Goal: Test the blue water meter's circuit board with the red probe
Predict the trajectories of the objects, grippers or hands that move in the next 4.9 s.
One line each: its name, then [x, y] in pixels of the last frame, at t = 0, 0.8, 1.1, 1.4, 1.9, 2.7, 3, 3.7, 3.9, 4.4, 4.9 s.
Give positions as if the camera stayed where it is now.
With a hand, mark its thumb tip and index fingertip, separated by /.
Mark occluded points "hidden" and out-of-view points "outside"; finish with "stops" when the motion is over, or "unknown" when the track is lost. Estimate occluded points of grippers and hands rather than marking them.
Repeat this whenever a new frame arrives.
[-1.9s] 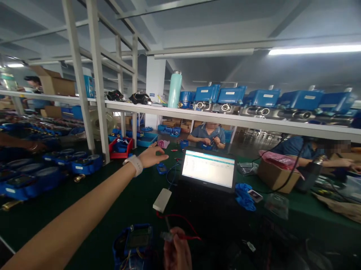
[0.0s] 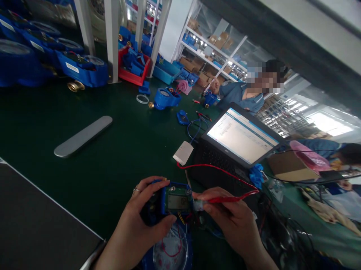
right hand: [204, 203]/[198, 202] [202, 204]/[197, 201] [202, 203]/[196, 200] [201, 202]/[196, 201] [196, 202]/[192, 203] [197, 204]/[194, 204] [199, 205]/[194, 200] stops

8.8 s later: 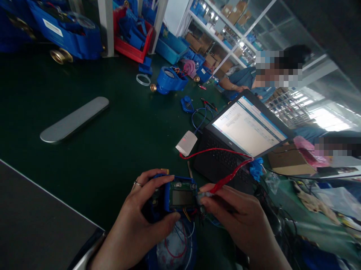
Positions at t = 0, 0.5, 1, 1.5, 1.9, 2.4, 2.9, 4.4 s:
red wired test probe: [205, 196] [206, 196] [206, 197] [219, 201] [228, 208] [225, 197] [225, 189] [225, 189]
blue water meter with exposed circuit board: [174, 224] [173, 224] [173, 224] [172, 225] [171, 230] [169, 227] [169, 225] [153, 220]
metal tweezers: [191, 171] [191, 171] [191, 171] [191, 171] [191, 171] [191, 171] [194, 175] outside
left hand: [173, 209]/[176, 180] [172, 208]/[174, 180] [173, 208]/[174, 180] [170, 207]/[172, 180] [167, 211]/[167, 184] [166, 208]/[162, 183] [169, 209]/[165, 184] [155, 198]/[147, 171]
right hand: [203, 198]/[198, 195] [204, 198]/[199, 195] [204, 199]/[200, 196] [217, 196]/[213, 191] [223, 200]/[219, 187] [222, 192]/[217, 184] [193, 184]/[192, 187] [165, 268]/[160, 251]

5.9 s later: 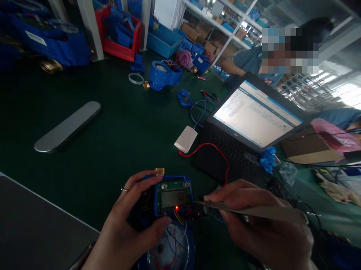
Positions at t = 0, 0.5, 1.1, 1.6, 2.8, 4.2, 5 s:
blue water meter with exposed circuit board: [170, 226] [170, 227] [167, 241] stops
metal tweezers: hidden [249, 207] hidden [198, 213] [220, 202] hidden hidden
black wire stripper with blue handles: [208, 214] [208, 214] [208, 214] [202, 203] hidden [204, 209] [204, 209]
left hand: [166, 210]/[162, 180] [163, 209]/[161, 179] [207, 207]/[208, 199] [202, 196]/[200, 194] [203, 196]/[202, 196] [194, 230]/[186, 166] [196, 231]/[185, 171]
right hand: [219, 204]/[223, 207] [215, 203]/[220, 208] [219, 214]/[216, 218] [217, 226]/[205, 190] unknown

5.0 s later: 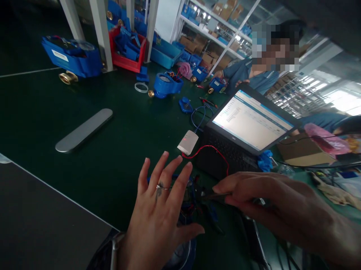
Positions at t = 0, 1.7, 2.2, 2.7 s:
blue water meter with exposed circuit board: [178, 229] [172, 215] hidden hidden
metal tweezers: [226, 197] [246, 202] [241, 196] [241, 203]
left hand: [201, 222]/[191, 167] [200, 246]/[205, 240] unknown
right hand: [232, 202]/[228, 200] [225, 205]/[221, 202] [220, 203]/[217, 202] [218, 203]/[215, 204]

